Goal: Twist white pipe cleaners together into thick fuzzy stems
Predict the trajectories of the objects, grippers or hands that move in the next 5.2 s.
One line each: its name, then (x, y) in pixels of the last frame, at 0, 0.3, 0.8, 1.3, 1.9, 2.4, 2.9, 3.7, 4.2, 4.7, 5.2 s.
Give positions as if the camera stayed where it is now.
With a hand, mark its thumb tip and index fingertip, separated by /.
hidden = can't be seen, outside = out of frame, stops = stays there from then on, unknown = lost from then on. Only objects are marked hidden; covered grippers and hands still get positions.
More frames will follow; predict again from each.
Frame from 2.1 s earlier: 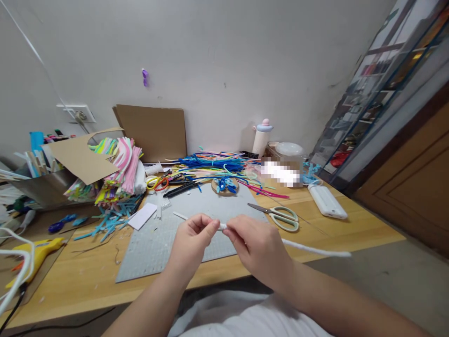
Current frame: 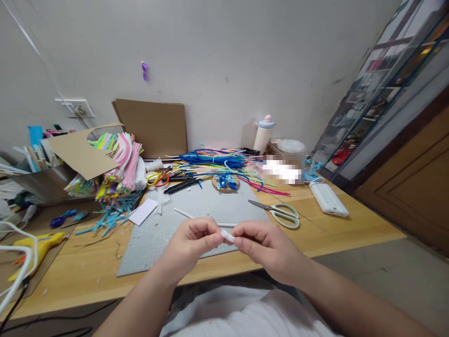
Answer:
twisted white pipe cleaner stem: (229, 237) (232, 248) (227, 231) (232, 244) (235, 249) (228, 229) (250, 256) (248, 258) (243, 253) (229, 228) (247, 253)
left hand: (226, 236)/(221, 246) (229, 246)/(229, 240) (226, 227)/(221, 233) (231, 243)/(230, 246) (236, 246)/(235, 247) (223, 225)/(224, 222) (223, 226)/(219, 230) (225, 230)/(219, 233) (225, 235)/(223, 235) (221, 222)/(216, 223) (222, 223)/(217, 226)
right hand: (233, 239)/(231, 250) (236, 249)/(235, 258) (230, 238)/(228, 236) (233, 245)/(238, 252) (238, 253)/(239, 249) (232, 235)/(231, 240) (230, 237)/(227, 238) (229, 242)/(230, 249) (234, 244)/(235, 252) (230, 233)/(235, 243) (227, 237)/(229, 241)

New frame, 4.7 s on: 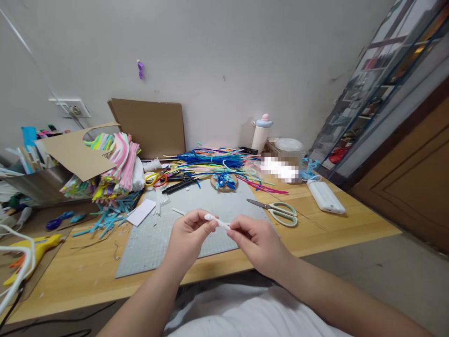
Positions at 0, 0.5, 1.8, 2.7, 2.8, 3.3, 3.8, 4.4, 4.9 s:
twisted white pipe cleaner stem: (228, 227) (246, 251) (236, 234) (230, 197) (233, 199) (223, 218) (221, 221) (203, 200) (196, 214)
left hand: (220, 221)/(215, 222) (221, 222)/(216, 225) (220, 237)/(223, 240) (229, 248)/(225, 256) (226, 254)/(222, 264) (197, 277)/(194, 286) (185, 277)/(182, 289) (175, 218)/(172, 201) (236, 204)/(239, 204)
right hand: (229, 232)/(234, 241) (226, 236)/(227, 239) (236, 236)/(240, 240) (222, 218)/(218, 218) (228, 205)/(223, 206) (247, 165)/(243, 168) (251, 156)/(247, 163) (250, 177)/(251, 178) (264, 202)/(266, 192)

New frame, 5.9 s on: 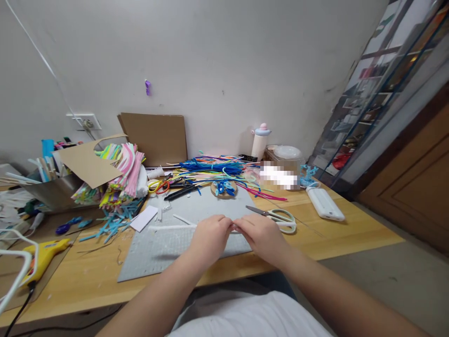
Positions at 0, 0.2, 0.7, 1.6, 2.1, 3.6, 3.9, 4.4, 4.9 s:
twisted white pipe cleaner stem: (221, 226) (225, 226) (230, 226) (238, 234) (244, 232) (216, 229) (219, 211) (216, 206) (216, 206)
left hand: (230, 224)/(228, 228) (225, 227)/(224, 231) (218, 227)/(215, 230) (221, 233)/(219, 239) (213, 234)/(212, 238) (167, 243)/(170, 244) (179, 213)/(182, 215) (193, 220)/(201, 211) (192, 220)/(203, 212)
right hand: (242, 227)/(239, 226) (235, 228)/(234, 229) (237, 227)/(235, 229) (228, 233)/(230, 239) (234, 235)/(234, 239) (265, 213)/(263, 218) (260, 203)/(266, 211) (277, 218)/(273, 213) (273, 208)/(266, 205)

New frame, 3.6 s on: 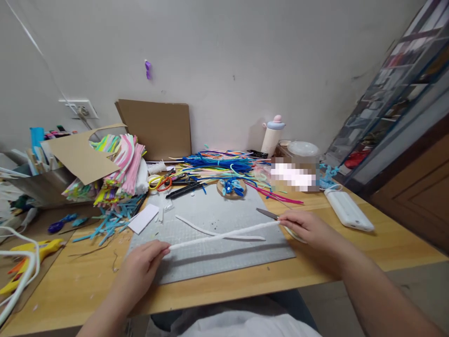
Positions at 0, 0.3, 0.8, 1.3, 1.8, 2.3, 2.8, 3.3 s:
twisted white pipe cleaner stem: (223, 236) (226, 215) (223, 208) stops
left hand: (168, 252)/(171, 251) (181, 216)/(184, 217) (197, 223)/(206, 213) (196, 224)/(208, 215) (196, 224)/(207, 214) (194, 231)/(206, 217) stops
right hand: (282, 221)/(278, 226) (275, 208)/(280, 217) (293, 225)/(287, 218) (290, 214)/(281, 209) (222, 160)/(219, 158) (213, 159)/(215, 163) (207, 152)/(208, 150) (202, 151)/(204, 150)

